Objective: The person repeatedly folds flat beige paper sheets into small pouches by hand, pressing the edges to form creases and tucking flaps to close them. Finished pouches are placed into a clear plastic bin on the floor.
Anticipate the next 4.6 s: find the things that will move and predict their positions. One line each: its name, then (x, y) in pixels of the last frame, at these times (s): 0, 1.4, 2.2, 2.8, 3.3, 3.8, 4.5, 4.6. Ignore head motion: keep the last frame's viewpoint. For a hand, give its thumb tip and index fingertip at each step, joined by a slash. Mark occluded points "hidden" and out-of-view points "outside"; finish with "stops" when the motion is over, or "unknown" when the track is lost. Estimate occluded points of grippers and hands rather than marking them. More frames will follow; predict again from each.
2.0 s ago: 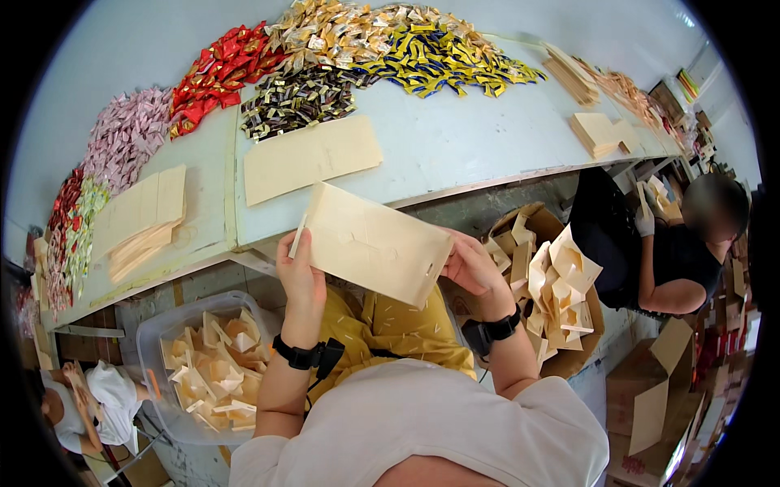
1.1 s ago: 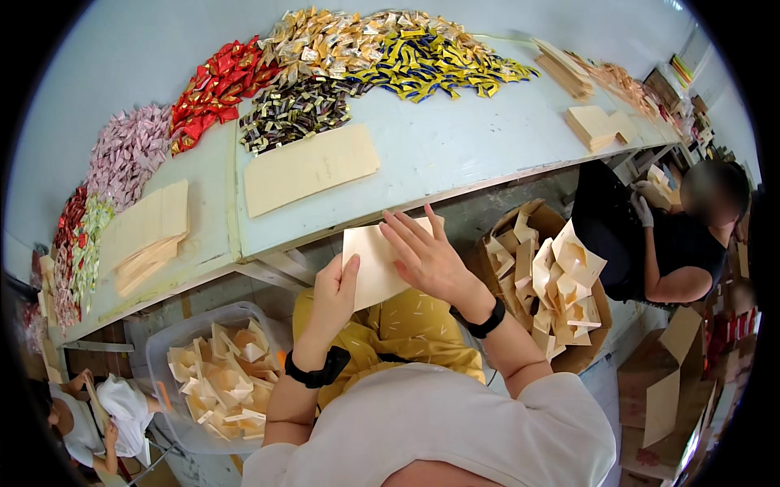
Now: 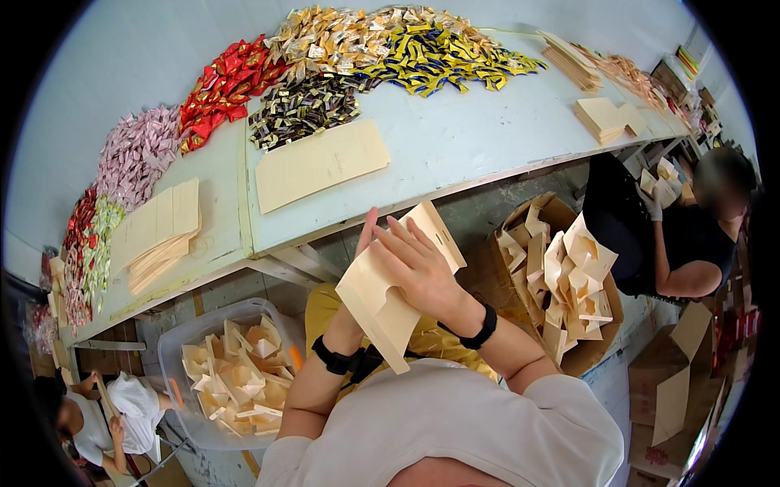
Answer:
beige paper pouch sheet: (397, 282) (411, 276) (377, 275) (374, 272) (375, 262) (382, 262) (375, 256) (374, 256)
left hand: (382, 248)/(376, 211) (382, 261)/(378, 215) (357, 246)/(375, 227) (353, 240)/(375, 219) (352, 237)/(373, 213) (322, 240)/(380, 212) (354, 235)/(361, 206) (354, 238)/(361, 209)
right hand: (396, 278)/(377, 243) (398, 279)/(404, 229) (410, 305)/(394, 270) (411, 297)/(398, 262) (405, 293)/(390, 261) (397, 303)/(384, 271) (383, 303)/(377, 277) (383, 302)/(377, 277)

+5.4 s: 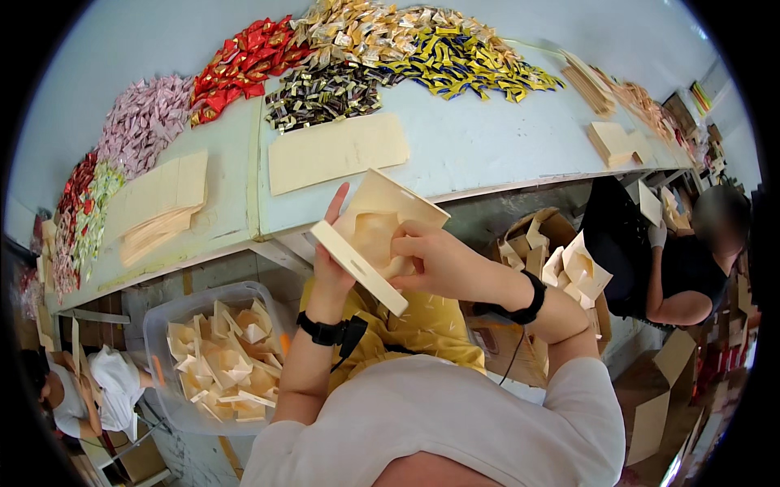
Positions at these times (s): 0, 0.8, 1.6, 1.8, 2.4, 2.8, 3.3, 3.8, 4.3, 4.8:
beige paper pouch sheet: (378, 240) (374, 205) (372, 199) (370, 200) (370, 199) (367, 198) (363, 194) (368, 205) stops
left hand: (316, 241)/(349, 186) (356, 245)/(356, 192) (351, 241)/(346, 201) (350, 239)/(346, 202) (349, 239)/(347, 197) (349, 239)/(347, 196) (350, 223)/(345, 197) (348, 216)/(341, 197) (345, 211)/(335, 191) (357, 216)/(340, 186)
right hand: (396, 294)/(397, 267) (398, 228)/(406, 213) (398, 219)/(389, 193) (400, 216)/(392, 194) (397, 235)/(395, 210) (391, 232)/(388, 217) (384, 208)/(385, 202) (393, 179)/(383, 174) (391, 201)/(380, 184) (386, 199)/(377, 183)

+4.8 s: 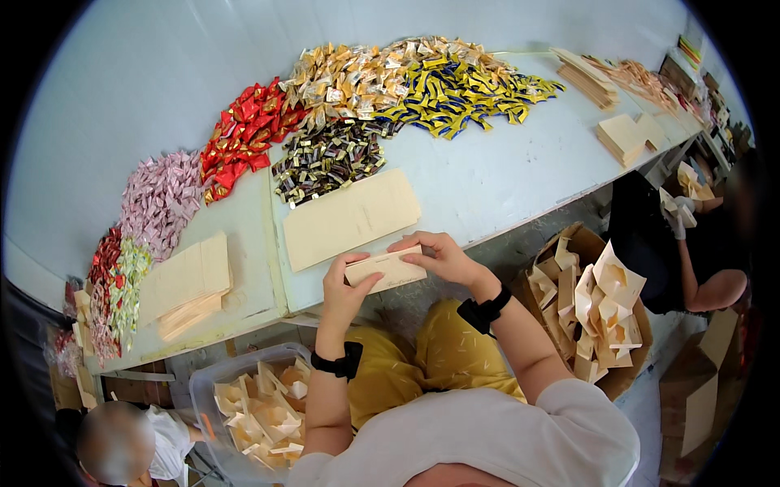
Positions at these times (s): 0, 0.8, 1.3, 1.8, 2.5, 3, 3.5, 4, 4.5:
beige paper pouch sheet: (385, 269) (394, 302) (407, 297) (407, 312) (419, 313) (402, 301) (404, 299) (400, 356) (276, 424)
left hand: (379, 279)/(358, 253) (386, 313)/(361, 301) (409, 330)/(360, 287) (420, 359)/(407, 348) (412, 363)/(383, 328) (367, 308)/(367, 297) (387, 321)/(376, 300) (374, 383)/(372, 356) (287, 445)/(265, 434)
right hand: (404, 262)/(392, 247) (415, 299)/(417, 275) (432, 288)/(428, 266) (424, 290)/(391, 293) (426, 294)/(396, 295) (427, 321)/(428, 270) (425, 314)/(428, 270) (407, 331)/(399, 335) (415, 339)/(404, 328)

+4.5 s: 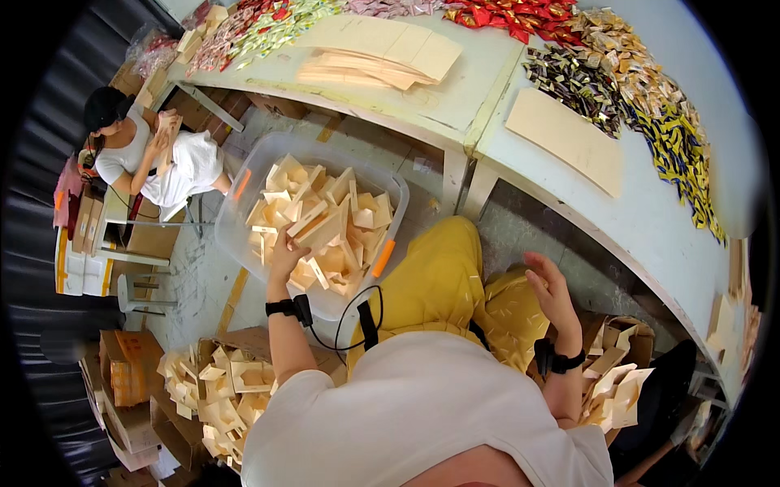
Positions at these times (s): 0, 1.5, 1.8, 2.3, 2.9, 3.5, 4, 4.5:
beige paper pouch sheet: (567, 139) (569, 142) (601, 131) (576, 286) (538, 303) (527, 298) (565, 274) (564, 220)
left hand: (309, 253)/(299, 228) (542, 154)/(554, 148) (551, 129)/(562, 118) (537, 258)/(553, 242) (555, 244)/(567, 231) (560, 256)/(556, 252) (559, 274)/(563, 273) (507, 179)/(504, 178)
right hand: (528, 273)/(527, 256) (561, 319)/(563, 308) (567, 307)/(573, 293) (632, 275)/(641, 253) (592, 275)/(596, 254) (579, 270)/(582, 263) (576, 273)/(575, 261) (602, 278)/(609, 260)

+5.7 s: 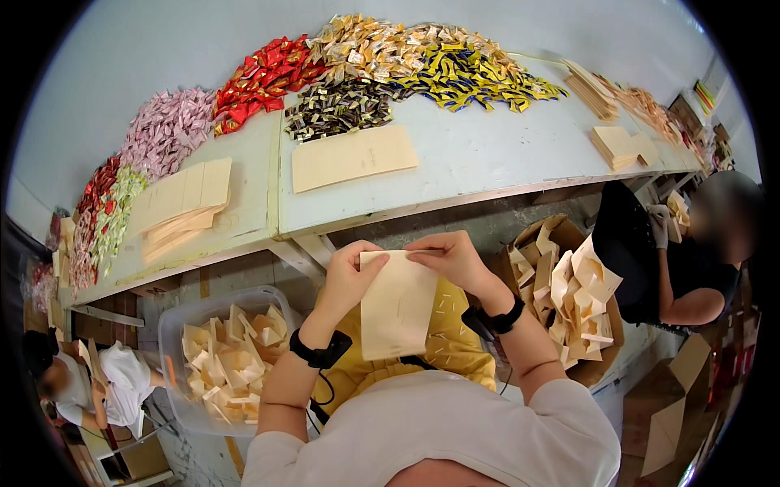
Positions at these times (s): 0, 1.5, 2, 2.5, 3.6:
beige paper pouch sheet: (397, 303) (398, 298) (392, 249) (410, 255) (397, 297)
left hand: (385, 257)/(383, 256) (368, 258)/(366, 254) (348, 245)/(354, 230) (373, 273)/(374, 255) (373, 280)/(392, 267)
right hand: (414, 256)/(409, 250) (407, 246)/(400, 243) (412, 258)/(416, 204) (416, 256)/(413, 213) (396, 290)/(383, 255)

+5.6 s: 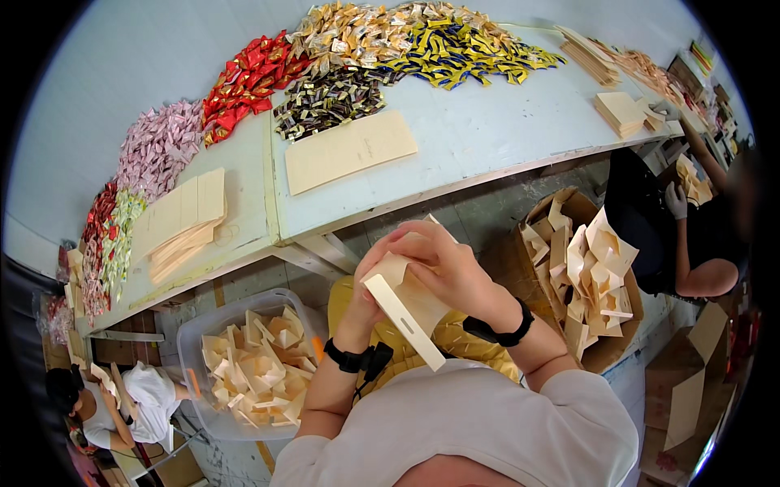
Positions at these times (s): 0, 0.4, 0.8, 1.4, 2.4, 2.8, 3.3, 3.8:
beige paper pouch sheet: (412, 292) (386, 281) (389, 282) (387, 281) (375, 270) (384, 269) (372, 280) (375, 279)
left hand: (365, 287)/(400, 229) (360, 257)/(374, 224) (369, 248)/(379, 223) (372, 253)/(381, 234) (365, 238)/(397, 228) (355, 248)/(372, 220) (352, 249)/(383, 224) (334, 254)/(375, 232)
right hand: (413, 263)/(404, 227) (417, 289)/(403, 252) (419, 305)/(399, 277) (417, 310)/(401, 274) (434, 295)/(420, 256) (442, 294)/(415, 258) (438, 302)/(415, 262) (438, 309)/(419, 272)

